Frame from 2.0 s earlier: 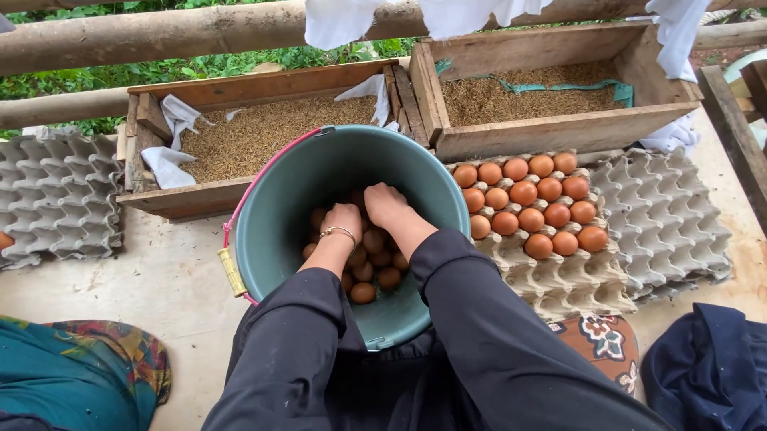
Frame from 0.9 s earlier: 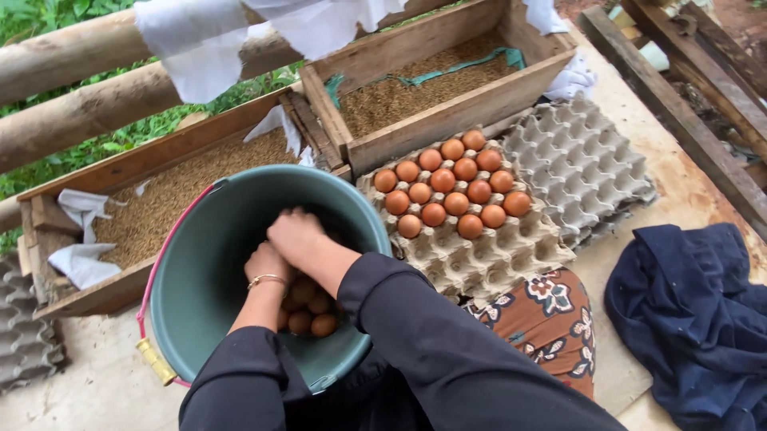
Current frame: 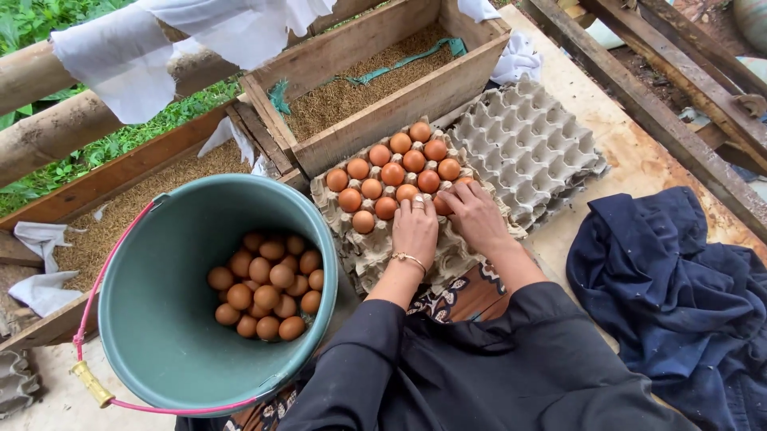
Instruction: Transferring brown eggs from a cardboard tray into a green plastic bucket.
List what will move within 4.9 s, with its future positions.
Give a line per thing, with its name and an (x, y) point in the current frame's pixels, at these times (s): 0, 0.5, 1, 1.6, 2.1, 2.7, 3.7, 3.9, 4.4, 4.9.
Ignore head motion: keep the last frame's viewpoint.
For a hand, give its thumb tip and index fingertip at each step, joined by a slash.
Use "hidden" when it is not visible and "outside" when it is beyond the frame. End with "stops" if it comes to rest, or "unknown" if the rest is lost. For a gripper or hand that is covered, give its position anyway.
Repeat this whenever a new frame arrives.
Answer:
brown egg: (421, 206) (441, 224) hidden hidden hidden hidden hidden hidden hidden hidden
brown egg: (442, 204) (448, 205) (342, 214) hidden hidden hidden hidden hidden hidden hidden
brown egg: (363, 221) (363, 221) (363, 221) (363, 221) (363, 221) (363, 221) (366, 220) (366, 226) (367, 248) hidden
left hand: (429, 212)/(430, 199) (447, 238)/(430, 215) (309, 280)/(297, 261) (313, 284)/(305, 281) (261, 267)/(258, 272) (245, 262)/(251, 268) (388, 235)/(368, 209) (374, 222)/(369, 211) (365, 267)/(342, 233) (265, 294)/(258, 278)
right hand: (452, 216)/(442, 194) (447, 218)/(448, 197) (342, 230)/(335, 192) (273, 254)/(272, 247) (277, 244)/(280, 248) (247, 244)/(248, 246) (459, 201)/(475, 176) (457, 203)/(470, 178) (451, 204)/(462, 181) (450, 203)/(457, 180)

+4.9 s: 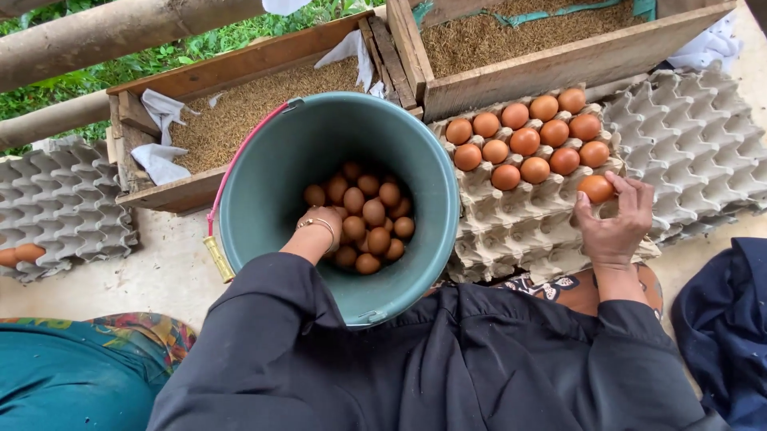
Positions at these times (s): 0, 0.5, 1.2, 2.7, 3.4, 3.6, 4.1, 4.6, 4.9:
brown egg: (596, 189) (368, 213) hidden hidden hidden hidden hidden hidden hidden
brown egg: (506, 177) (506, 177) (506, 177) (505, 177) (387, 214) hidden hidden hidden hidden
brown egg: (535, 170) (535, 170) (535, 170) (530, 176) (537, 155) (441, 183) hidden hidden hidden
left hand: (350, 232)/(346, 214) (331, 222)/(325, 228) (308, 195)/(309, 203) (516, 180)/(521, 172) (399, 233)/(397, 205) (349, 250)/(348, 230) (328, 220)/(324, 218) (332, 219)/(321, 218) (335, 222)/(319, 216)
right hand: (582, 196)/(606, 173) (360, 229)/(363, 200) (326, 257)/(329, 269) (538, 186)/(534, 173) (524, 175)/(542, 136) (439, 202)/(439, 158) (356, 253)/(360, 247) (351, 250)/(354, 250) (349, 252)/(355, 251)

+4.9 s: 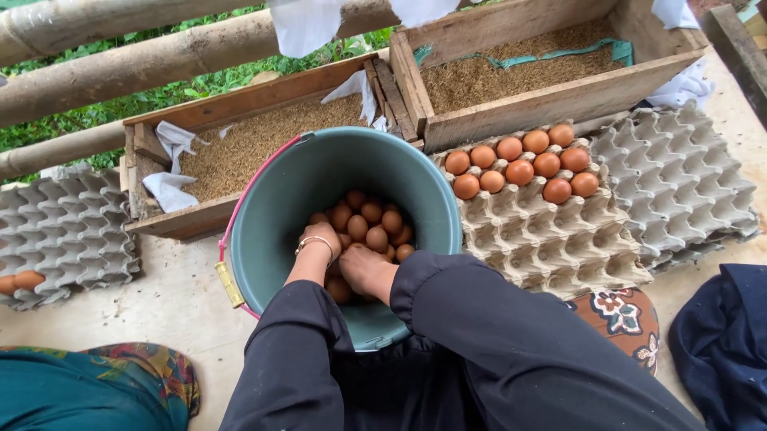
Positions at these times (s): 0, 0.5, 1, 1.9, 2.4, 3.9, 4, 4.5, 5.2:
brown egg: (466, 187) (466, 187) hidden hidden (371, 237) hidden hidden hidden hidden
brown egg: (491, 182) (491, 182) (501, 176) (514, 172) (412, 195) hidden hidden hidden hidden
left hand: (339, 239)/(323, 234) (324, 210)/(321, 220) (482, 180)/(473, 180) (501, 175)/(485, 158) (383, 252)/(361, 228) (406, 265)/(399, 257) (405, 265)/(399, 257) (401, 255)/(400, 250) (556, 205)/(560, 173)
right hand: (352, 269)/(357, 268) (377, 242)/(377, 239) (509, 189)/(502, 171) (503, 189)/(513, 162) (414, 211)/(409, 176) (353, 221)/(357, 215) (363, 224)/(367, 221) (526, 212)/(517, 205) (591, 194)/(591, 165)

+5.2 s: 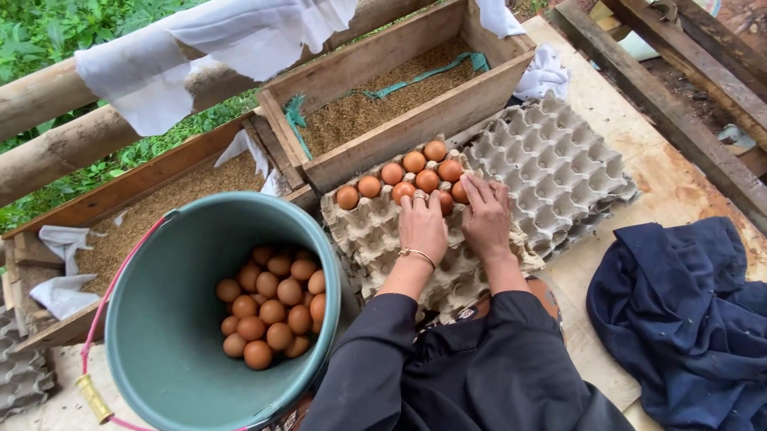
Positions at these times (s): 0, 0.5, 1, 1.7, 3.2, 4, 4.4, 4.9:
brown egg: (442, 202) (443, 220) (444, 249) hidden hidden hidden hidden hidden
brown egg: (461, 192) (463, 192) (468, 192) (255, 272) hidden hidden hidden hidden
brown egg: (348, 198) (348, 198) (348, 198) (348, 198) (348, 198) (348, 198) (314, 213) (264, 236)
brown egg: (369, 187) (369, 187) (369, 187) (369, 187) (369, 187) (369, 187) (382, 203) (400, 227)
left hand: (443, 220)/(437, 192) (443, 194)/(442, 189) (455, 258)/(433, 233) (289, 336)/(284, 318) (163, 287)/(175, 288) (326, 194)/(322, 178) (357, 182)/(354, 190) (359, 185)/(352, 177)
right hand: (470, 204)/(460, 178) (466, 208)/(458, 182) (462, 205)/(476, 182) (263, 289)/(246, 258) (209, 307)/(212, 295) (377, 191)/(370, 184) (375, 187)/(368, 176) (389, 236)/(399, 209)

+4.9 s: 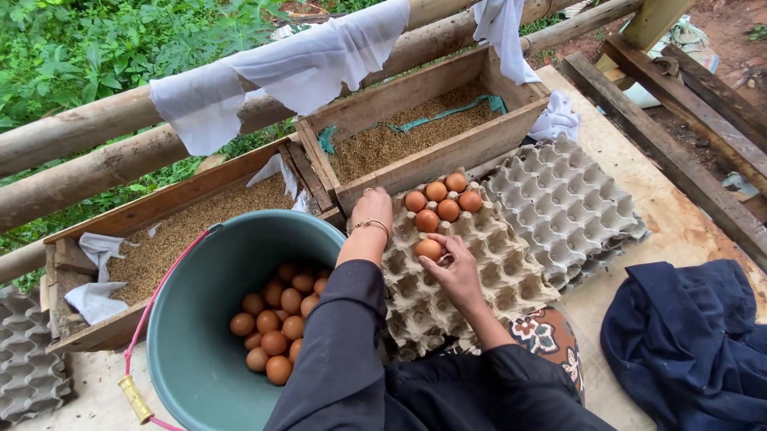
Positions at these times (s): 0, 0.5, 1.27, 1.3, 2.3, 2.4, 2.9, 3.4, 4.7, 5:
brown egg: (296, 250) (239, 276) hidden hidden hidden hidden hidden hidden hidden hidden
brown egg: (428, 250) (345, 249) hidden hidden hidden hidden hidden hidden hidden hidden
brown egg: (416, 201) (416, 201) (416, 201) (416, 201) (416, 201) (416, 201) (416, 201) hidden (260, 290) hidden
brown egg: (427, 220) (427, 220) (427, 220) (427, 220) (427, 220) (427, 220) (427, 220) (426, 222) (376, 242) (293, 279)
left hand: (384, 207)/(378, 200) (256, 287)/(235, 264) (264, 305)/(255, 277) (265, 306)/(256, 279) (255, 286)/(249, 272) (255, 285)/(252, 274) (267, 278)/(253, 268) (416, 207)/(422, 196) (273, 304)/(250, 288) (269, 306)/(259, 299)
right hand: (417, 258)/(427, 233) (335, 268)/(336, 229) (290, 264)/(289, 258) (292, 264)/(292, 258) (337, 233)/(324, 225) (398, 216)/(390, 210) (451, 239)/(446, 234) (433, 224)/(424, 207) (356, 267)/(366, 230) (293, 297)/(288, 271)

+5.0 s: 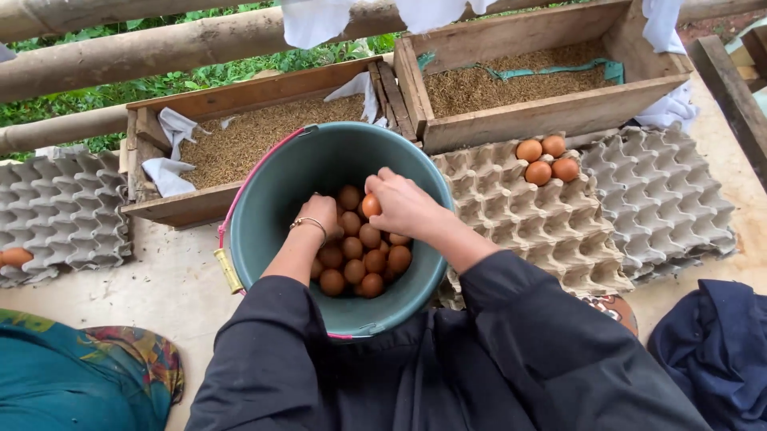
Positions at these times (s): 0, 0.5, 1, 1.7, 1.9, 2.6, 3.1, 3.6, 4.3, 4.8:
brown egg: (372, 206) (368, 236) hidden hidden hidden hidden hidden hidden hidden hidden
brown egg: (529, 151) (529, 151) (529, 151) (529, 151) (539, 157) (537, 155) (423, 174) (345, 236) hidden hidden
brown egg: (538, 172) (538, 172) (538, 172) (538, 172) (543, 178) (548, 178) (551, 199) (365, 219) hidden hidden
left hand: (337, 228)/(327, 219) (330, 222)/(327, 221) (314, 213)/(317, 216) (512, 169)/(519, 163) (535, 163)/(543, 145) (540, 154)/(528, 144) (433, 189)/(423, 158) (349, 231)/(342, 226) (343, 227)/(337, 224) (340, 229)/(335, 226)
right hand: (375, 222)/(374, 196) (376, 243)/(375, 236) (369, 237)/(371, 230) (541, 191)/(550, 168) (542, 185)/(553, 165) (538, 187)/(561, 169) (553, 205)/(561, 182) (366, 232)/(372, 213) (366, 212)/(365, 216) (353, 212)/(355, 209)

